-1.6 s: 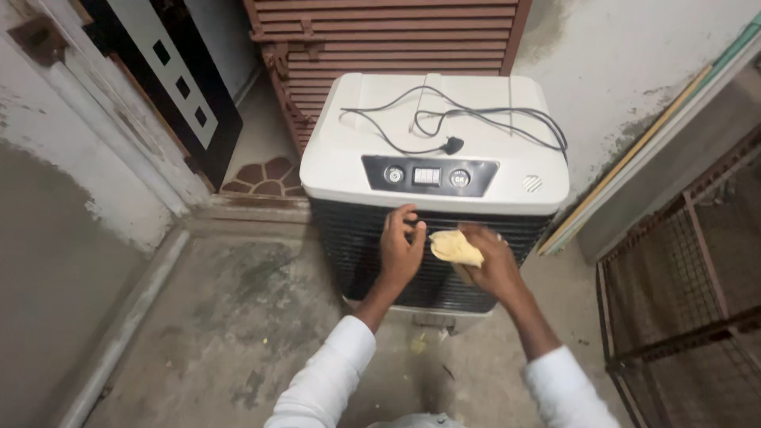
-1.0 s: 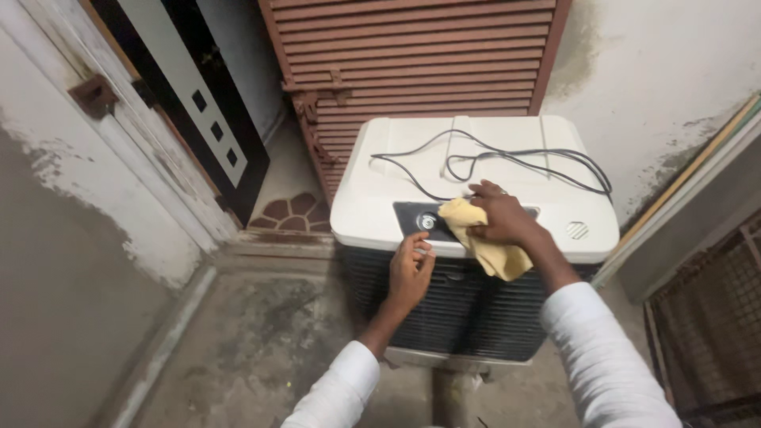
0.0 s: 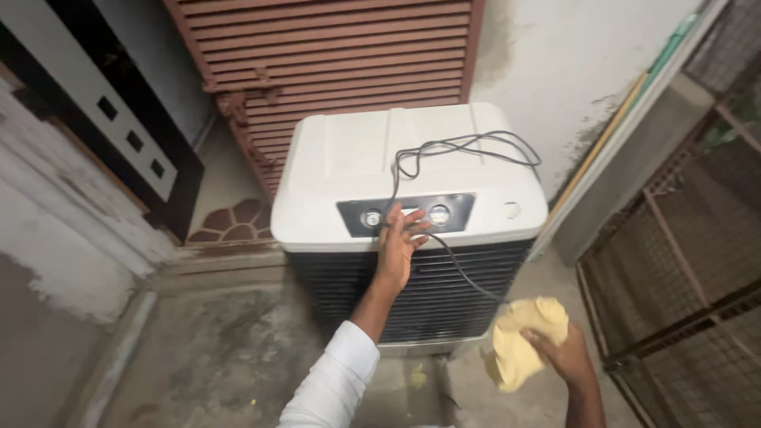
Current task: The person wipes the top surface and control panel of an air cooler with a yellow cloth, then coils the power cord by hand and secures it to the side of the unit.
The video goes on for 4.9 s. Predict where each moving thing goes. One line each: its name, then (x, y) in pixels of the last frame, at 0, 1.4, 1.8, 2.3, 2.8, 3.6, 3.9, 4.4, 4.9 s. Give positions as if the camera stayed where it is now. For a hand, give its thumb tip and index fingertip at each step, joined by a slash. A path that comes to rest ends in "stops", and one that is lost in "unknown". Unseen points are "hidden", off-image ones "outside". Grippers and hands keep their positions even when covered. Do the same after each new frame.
yellow cloth: (524, 339) outside outside (595, 418) (612, 411) outside outside (638, 388) (598, 375)
black power cord: (422, 155) (514, 296) (548, 301) (543, 338) (540, 331) (551, 313) (545, 333) (562, 283) (547, 284)
left hand: (398, 216)/(401, 205) (513, 311)/(517, 307) (538, 299)/(541, 298) (545, 347)/(551, 337) (551, 374)/(560, 378) (537, 343)/(546, 352) (518, 321)/(522, 326) (583, 413)/(585, 401) (516, 365)/(529, 363)
right hand: (524, 332)/(530, 315) outside outside (614, 404)/(594, 369) (634, 391)/(578, 364) (686, 412)/(670, 386) outside/(675, 419) (669, 369)/(643, 338) (639, 352)/(613, 327)

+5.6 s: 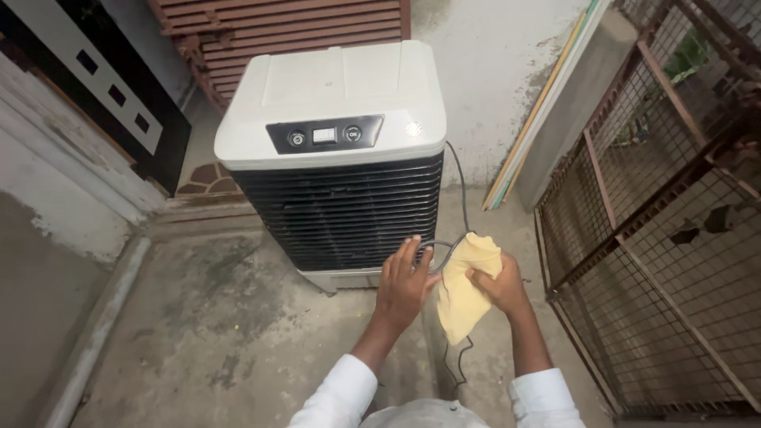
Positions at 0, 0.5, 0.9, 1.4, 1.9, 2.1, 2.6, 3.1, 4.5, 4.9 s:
yellow cloth: (465, 285) (472, 285) (495, 285) (479, 288) (420, 237) (405, 225) (382, 221) (392, 168) (350, 114) (410, 99)
black power cord: (461, 238) (475, 229) (490, 223) (456, 248) (435, 294) stops
left hand: (441, 279)/(429, 247) (413, 250)/(421, 254) (492, 345)/(499, 343) (458, 282)/(461, 276) (397, 255)/(373, 231) (382, 247)/(364, 227) (356, 214)/(370, 208) (354, 166)/(349, 160) (285, 110)/(282, 95) (281, 110)/(280, 100)
right hand: (470, 271)/(470, 255) (478, 276)/(476, 257) (498, 270)/(503, 250) (486, 277)/(490, 259) (429, 232)/(439, 224) (414, 227)/(437, 216) (390, 216)/(394, 202) (393, 172)/(403, 157) (347, 138)/(351, 120) (407, 115)/(412, 104)

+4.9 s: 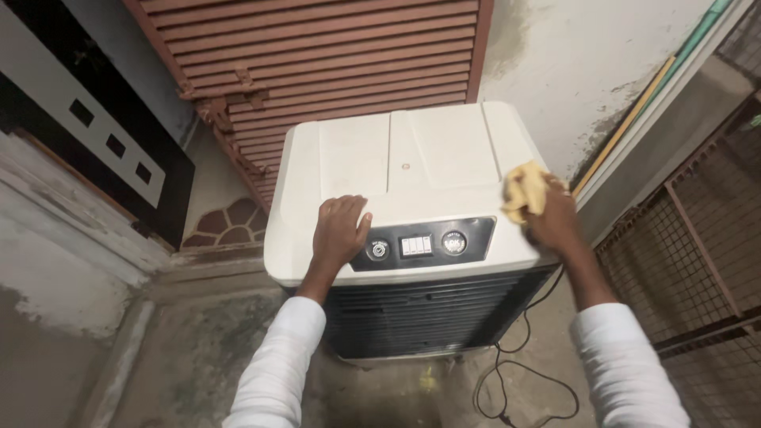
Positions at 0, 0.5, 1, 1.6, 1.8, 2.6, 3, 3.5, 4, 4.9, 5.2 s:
yellow cloth: (524, 193) (482, 254) (560, 225) (453, 255) (500, 232) (420, 209) (488, 189) (393, 205) (426, 188) (275, 237) (339, 243)
left hand: (368, 216)/(364, 200) (376, 216)/(363, 190) (381, 219)/(366, 195) (380, 218)/(364, 196) (378, 217)/(364, 196) (378, 215)/(364, 196) (376, 214)/(364, 196) (364, 209)/(357, 184) (280, 209)/(267, 195) (213, 226)/(238, 205) (249, 210)/(269, 193)
right hand: (521, 214)/(526, 198) (465, 272)/(481, 238) (538, 240)/(563, 207) (441, 289)/(437, 249) (466, 258)/(484, 219) (404, 237)/(429, 224) (477, 202)/(499, 187) (385, 221)/(396, 207) (409, 205)/(421, 181) (267, 268)/(262, 242) (325, 273)/(321, 252)

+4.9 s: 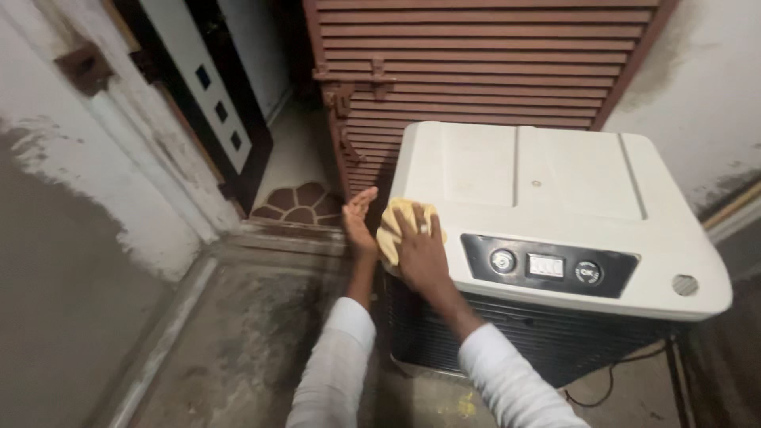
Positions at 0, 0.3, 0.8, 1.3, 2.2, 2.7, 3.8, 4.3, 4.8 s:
yellow cloth: (404, 229) (465, 249) (456, 264) (500, 272) (625, 308) (588, 285) (492, 259) (497, 294) (623, 315)
left hand: (344, 206)/(368, 191) (386, 199)/(404, 186) (427, 207)/(441, 193) (469, 236)/(465, 213) (484, 220)/(469, 208) (499, 226)/(477, 212) (483, 215)/(481, 200) (490, 223)/(479, 201) (494, 229)/(480, 206)
right hand: (391, 257)/(390, 231) (445, 276)/(445, 254) (445, 292)/(441, 258) (477, 296)/(486, 255) (582, 317)/(608, 289) (560, 297)/(575, 274) (464, 284)/(481, 272) (487, 328)/(478, 293) (595, 327)/(613, 301)

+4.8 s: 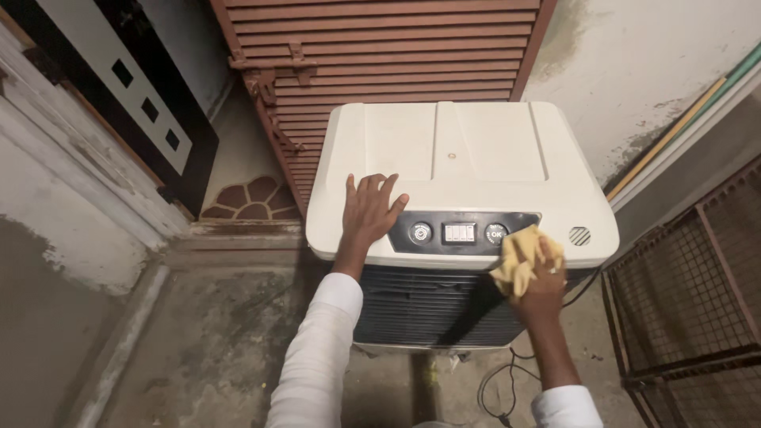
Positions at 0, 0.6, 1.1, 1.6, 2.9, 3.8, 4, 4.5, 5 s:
yellow cloth: (526, 259) (513, 244) (506, 245) (509, 249) (501, 281) (528, 259) (526, 255) (519, 251) (513, 253)
left hand: (406, 195)/(393, 176) (409, 198)/(395, 176) (407, 198)/(394, 177) (407, 201)/(394, 178) (482, 270)/(472, 262) (468, 275)/(464, 263) (420, 217)/(415, 204) (405, 199)/(397, 187) (403, 198)/(396, 197)
right hand: (505, 273)/(517, 248) (488, 262)/(493, 229) (483, 270)/(493, 236) (489, 276)/(494, 248) (514, 292)/(528, 272) (517, 267)/(522, 237) (510, 262)/(503, 235) (498, 262)/(501, 244) (495, 259)/(490, 240)

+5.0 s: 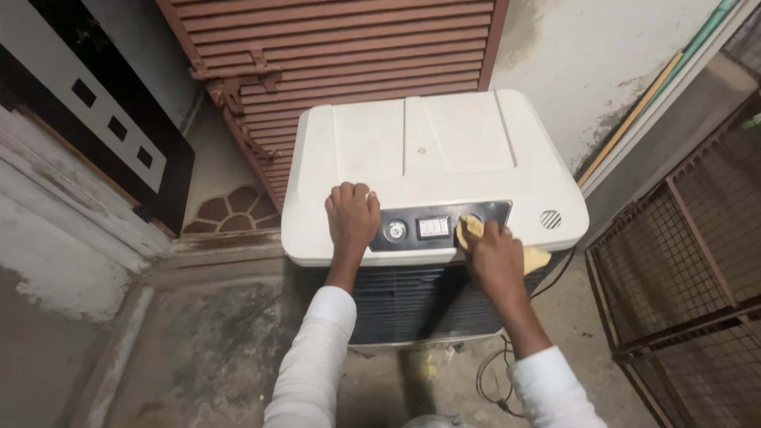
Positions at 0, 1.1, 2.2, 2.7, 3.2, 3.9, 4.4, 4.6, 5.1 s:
yellow cloth: (487, 240) (497, 242) (432, 260) (418, 237) (418, 239) (415, 252) (472, 203) (431, 200) (450, 194)
left hand: (374, 195)/(367, 195) (373, 195)/(366, 192) (373, 193)/(364, 181) (358, 189)/(358, 188) (359, 192)/(359, 188) (360, 193)/(359, 189) (359, 192)/(358, 190) (359, 192)/(357, 191) (341, 189)/(347, 189)
right hand: (471, 248)/(464, 230) (485, 252)/(481, 228) (413, 266)/(415, 239) (404, 249)/(400, 224) (408, 245)/(400, 227) (398, 260)/(401, 236) (459, 225)/(442, 204) (406, 234)/(393, 216) (426, 223)/(414, 208)

